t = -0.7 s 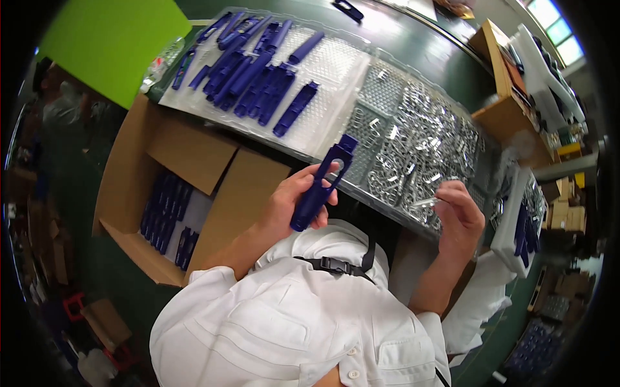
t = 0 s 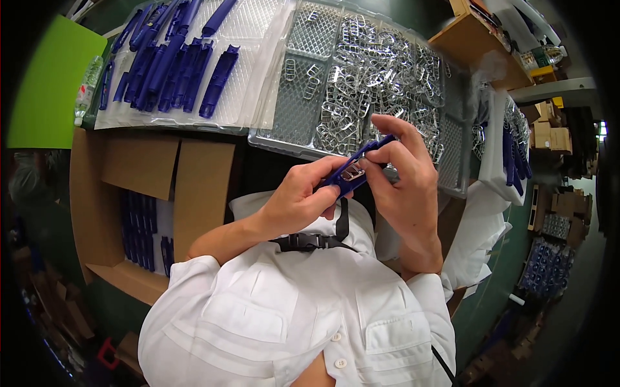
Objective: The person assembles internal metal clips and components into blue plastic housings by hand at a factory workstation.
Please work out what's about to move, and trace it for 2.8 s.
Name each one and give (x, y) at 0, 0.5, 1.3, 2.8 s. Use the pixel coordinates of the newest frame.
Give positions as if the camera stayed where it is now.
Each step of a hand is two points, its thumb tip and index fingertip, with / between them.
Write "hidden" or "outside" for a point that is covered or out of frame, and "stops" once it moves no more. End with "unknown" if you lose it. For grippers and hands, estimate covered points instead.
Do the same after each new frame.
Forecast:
blue plastic housing: (351, 169) (356, 166) (372, 179) hidden
silver metal clip: (354, 171) (356, 170) (374, 170) hidden
left hand: (334, 189)/(354, 167) (350, 178)/(353, 173) (346, 197)/(358, 167) (121, 159)/(113, 150)
right hand: (369, 160)/(379, 157) (363, 161)/(367, 142) (383, 170)/(395, 148) (404, 124)/(410, 116)

